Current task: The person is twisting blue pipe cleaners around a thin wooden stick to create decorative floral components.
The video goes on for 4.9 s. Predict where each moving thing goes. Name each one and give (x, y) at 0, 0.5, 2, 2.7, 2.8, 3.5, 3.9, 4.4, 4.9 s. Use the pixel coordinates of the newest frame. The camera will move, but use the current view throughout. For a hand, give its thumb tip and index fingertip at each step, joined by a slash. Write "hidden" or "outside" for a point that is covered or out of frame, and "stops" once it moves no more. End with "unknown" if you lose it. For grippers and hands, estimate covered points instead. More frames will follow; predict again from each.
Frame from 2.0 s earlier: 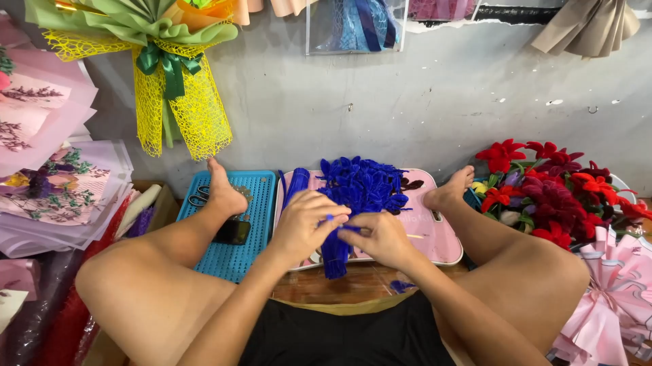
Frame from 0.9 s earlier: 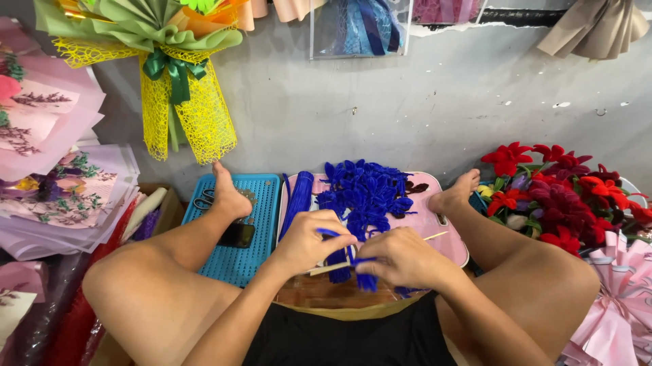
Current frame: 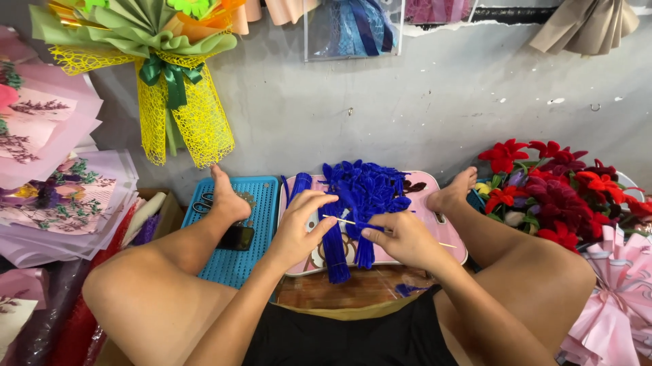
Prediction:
thin wooden stick: (390, 232) (378, 226) (402, 233) (394, 261) (384, 278) (387, 298) (365, 231) (365, 229) (360, 219)
small twisted bunch of blue pipe cleaners: (363, 232) (361, 227) (359, 231) (369, 281) (378, 291) (383, 323) (347, 232) (341, 218) (350, 208)
left hand: (334, 217)/(340, 198) (336, 222)/(342, 223) (345, 229)/(345, 234) (340, 259)/(335, 267) (346, 268)/(343, 275) (349, 332)/(340, 342) (327, 210)/(337, 219) (325, 205)/(328, 212) (326, 207)/(334, 207)
right hand: (367, 233)/(368, 238) (364, 227)/(365, 240) (366, 232)/(371, 230) (368, 278)/(372, 281) (374, 283)/(385, 288) (379, 320)/(403, 304) (355, 225)/(365, 245) (346, 224)/(348, 213) (353, 221)/(354, 216)

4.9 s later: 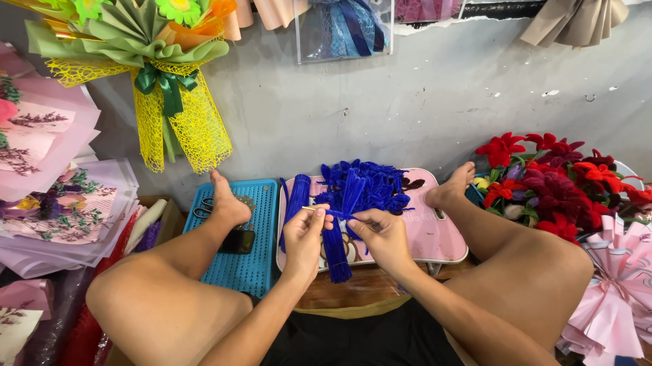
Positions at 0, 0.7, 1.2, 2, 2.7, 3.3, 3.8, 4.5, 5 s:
thin wooden stick: (357, 219) (364, 216) (369, 225) (377, 229) (366, 229) (358, 233) (366, 230) (360, 220) (354, 233)
small twisted bunch of blue pipe cleaners: (346, 208) (340, 221) (351, 235) (344, 243) (336, 239) (330, 243) (333, 244) (334, 231) (340, 239)
left hand: (323, 208)/(330, 208) (319, 209)/(324, 208) (347, 226)/(350, 226) (350, 243)/(351, 237) (340, 239)/(340, 235) (328, 242)/(331, 240) (343, 237)/(337, 238) (336, 235)/(339, 224) (339, 238)/(339, 234)
right hand: (349, 221)/(351, 216) (359, 220)/(355, 218) (358, 227)/(353, 228) (350, 230)/(355, 236) (350, 232)/(355, 242) (345, 238)/(348, 236) (355, 236)/(355, 229) (347, 229)/(342, 216) (347, 236)/(346, 231)

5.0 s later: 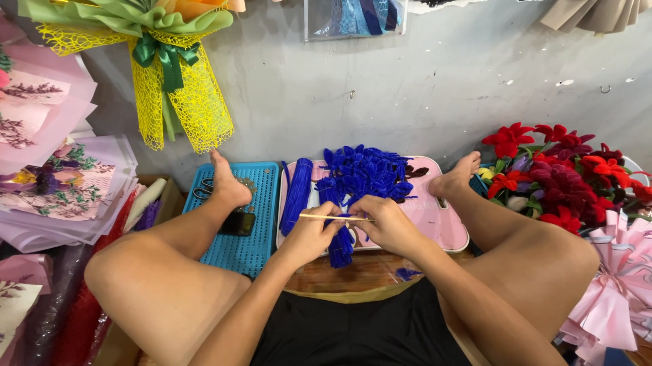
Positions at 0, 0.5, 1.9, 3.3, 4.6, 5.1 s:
thin wooden stick: (359, 219) (377, 188) (371, 203) (377, 199) (358, 205) (371, 193)
small twisted bunch of blue pipe cleaners: (343, 224) (332, 197) (342, 207) (345, 207) (315, 187) (350, 211)
left hand: (343, 223)/(343, 219) (313, 196)/(317, 190) (339, 206)/(338, 193) (335, 211)/(337, 209) (318, 191)/(324, 192) (349, 216)/(350, 218)
right hand: (351, 222)/(350, 216) (374, 196)/(377, 195) (361, 211)/(358, 213) (371, 199)/(366, 202) (352, 212)/(352, 221) (361, 206)/(362, 197)

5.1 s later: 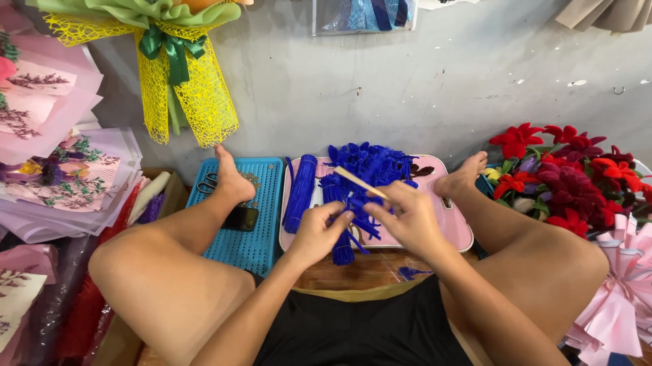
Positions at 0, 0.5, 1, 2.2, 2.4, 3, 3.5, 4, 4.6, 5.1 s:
thin wooden stick: (377, 192) (367, 190) (371, 197) (379, 191) (375, 192) (368, 201) (366, 216) (372, 212) (364, 212) (383, 188)
small twisted bunch of blue pipe cleaners: (354, 210) (357, 213) (353, 215) (345, 197) (348, 200) (340, 196) (339, 201) (342, 212) (326, 190) (336, 198)
left hand: (353, 215)/(355, 217) (353, 217)/(354, 225) (351, 215)/(351, 225) (333, 203)/(339, 192) (344, 203)/(345, 192) (337, 197)/(340, 198) (333, 198)/(337, 200) (335, 221)/(340, 219) (326, 193)/(326, 190) (337, 200)/(334, 205)
right hand: (366, 205)/(368, 196) (373, 205)/(372, 195) (371, 206)/(372, 209) (378, 201)/(377, 207) (377, 202)/(377, 207) (369, 210)/(373, 221) (363, 215)/(358, 203) (373, 210)/(367, 207) (353, 209)/(352, 234) (376, 193)/(366, 200)

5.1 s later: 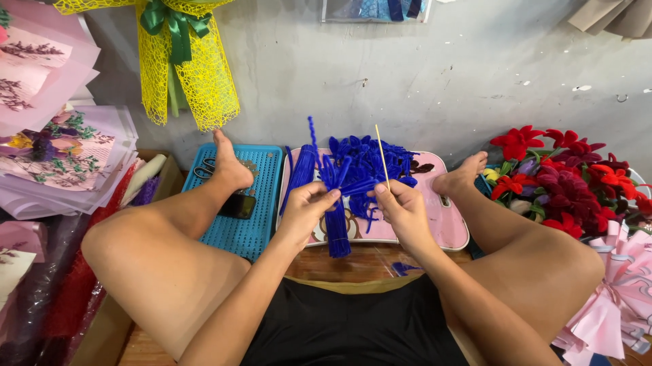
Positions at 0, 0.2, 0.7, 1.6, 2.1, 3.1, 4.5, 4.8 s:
thin wooden stick: (387, 181) (370, 199) (362, 202) (375, 183) (367, 203) (391, 171) (377, 181) (364, 191)
small twisted bunch of blue pipe cleaners: (338, 189) (333, 187) (328, 188) (264, 157) (237, 158) (321, 184) (334, 193) (327, 190)
left hand: (339, 191)/(336, 196) (336, 187)/(334, 190) (329, 183)/(328, 191) (268, 153)/(269, 161) (241, 151)/(243, 156) (322, 182)/(319, 188) (333, 195)/(336, 196) (326, 191)/(329, 194)
right hand: (380, 186)/(369, 193) (356, 204)/(353, 196) (346, 208)/(345, 215) (368, 195)/(360, 201) (362, 216)/(355, 223) (388, 176)/(389, 180) (373, 189)/(370, 202) (365, 190)/(360, 209)

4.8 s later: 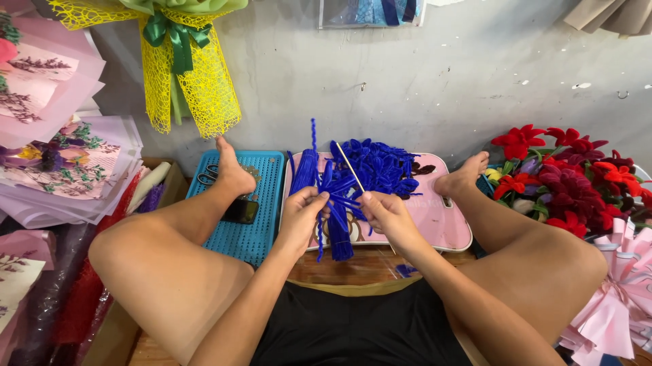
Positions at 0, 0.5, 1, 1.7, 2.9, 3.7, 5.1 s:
thin wooden stick: (365, 193) (373, 191) (381, 194) (378, 201) (361, 204) (373, 203) (400, 181)
small twisted bunch of blue pipe cleaners: (328, 193) (333, 197) (307, 186) (347, 201) (347, 207) (359, 206) (384, 192)
left hand: (327, 194)/(330, 197) (333, 196)/(328, 207) (309, 182)/(306, 192) (345, 196)/(338, 207) (323, 189)/(325, 191) (331, 206)/(338, 190) (383, 256)/(387, 207)
right hand: (365, 192)/(361, 211) (365, 195)/(366, 208) (371, 194)/(365, 209) (357, 201)/(359, 201) (345, 205)/(348, 218) (361, 207)/(366, 217) (382, 183)/(384, 197)

